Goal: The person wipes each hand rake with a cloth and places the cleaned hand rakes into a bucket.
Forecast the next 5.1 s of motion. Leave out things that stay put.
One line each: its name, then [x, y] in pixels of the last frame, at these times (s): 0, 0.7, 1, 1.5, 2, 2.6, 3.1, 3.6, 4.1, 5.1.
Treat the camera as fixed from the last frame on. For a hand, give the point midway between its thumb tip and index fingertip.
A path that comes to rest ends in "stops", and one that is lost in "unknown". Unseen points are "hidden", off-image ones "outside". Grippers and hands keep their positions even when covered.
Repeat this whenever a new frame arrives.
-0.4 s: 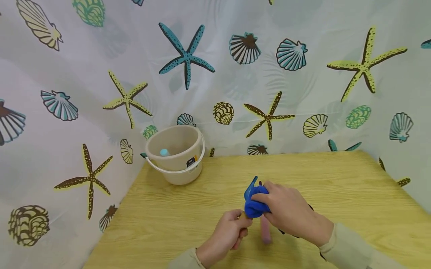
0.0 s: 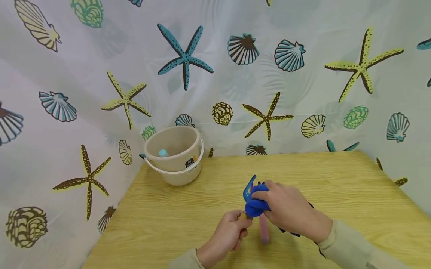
blue cloth with black trim: [258, 201] [258, 208] [253, 197] [255, 200] [250, 198] stops
right hand: [257, 200] [258, 208] [253, 196] [256, 200] [251, 198] [250, 194] [253, 194] [253, 196] stops

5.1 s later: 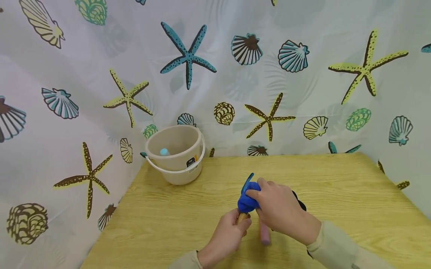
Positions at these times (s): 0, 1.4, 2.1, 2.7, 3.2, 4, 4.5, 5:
blue cloth with black trim: [250, 198] [256, 202] [260, 192] [256, 205] [264, 196] [260, 193] [254, 197] [256, 182]
right hand: [252, 197] [256, 201] [263, 187] [255, 203] [263, 195] [259, 194] [254, 194] [254, 184]

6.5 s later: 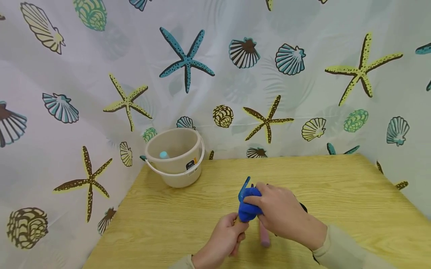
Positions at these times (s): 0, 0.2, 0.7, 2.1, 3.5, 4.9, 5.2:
blue cloth with black trim: [251, 204] [255, 201] [261, 190] [256, 208] [248, 202] [250, 186] [254, 180]
right hand: [251, 202] [255, 200] [260, 192] [257, 207] [248, 201] [247, 186] [253, 180]

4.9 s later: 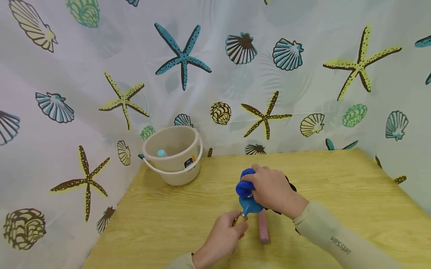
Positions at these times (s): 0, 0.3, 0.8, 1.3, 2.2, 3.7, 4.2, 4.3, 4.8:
blue cloth with black trim: [248, 184] [252, 177] [247, 197] [256, 181] [260, 186] [276, 181] [277, 186] [278, 178] [274, 185]
left hand: [248, 220] [246, 218] [246, 215] [247, 214] [246, 210] [247, 212] [248, 216] [249, 217] [254, 220]
right hand: [245, 184] [251, 177] [248, 197] [257, 181] [258, 190] [267, 175] [268, 177] [268, 171] [266, 179]

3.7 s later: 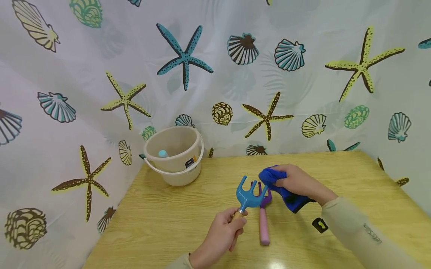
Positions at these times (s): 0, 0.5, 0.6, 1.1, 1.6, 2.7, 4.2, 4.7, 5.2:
blue hand rake with wooden handle: [242, 209] [244, 213] [246, 214] [253, 217] [247, 212] [242, 210] [244, 214] [235, 209] [240, 212]
blue cloth with black trim: [277, 182] [278, 187] [279, 179] [276, 186] [257, 192] [264, 200] [246, 200] [245, 204] [254, 190]
left hand: [248, 213] [249, 217] [251, 218] [255, 222] [253, 215] [247, 219] [247, 222] [241, 216] [244, 218]
right hand: [268, 176] [269, 178] [270, 172] [267, 180] [258, 188] [262, 199] [246, 198] [246, 201] [253, 190]

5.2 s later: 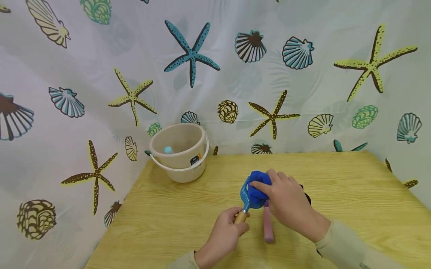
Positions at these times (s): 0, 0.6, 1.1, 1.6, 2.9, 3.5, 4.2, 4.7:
blue cloth with black trim: [259, 188] [260, 182] [253, 198] [261, 196] [266, 178] [269, 190] [260, 201] [261, 198]
right hand: [258, 188] [258, 184] [254, 196] [258, 197] [266, 180] [267, 190] [258, 200] [257, 194]

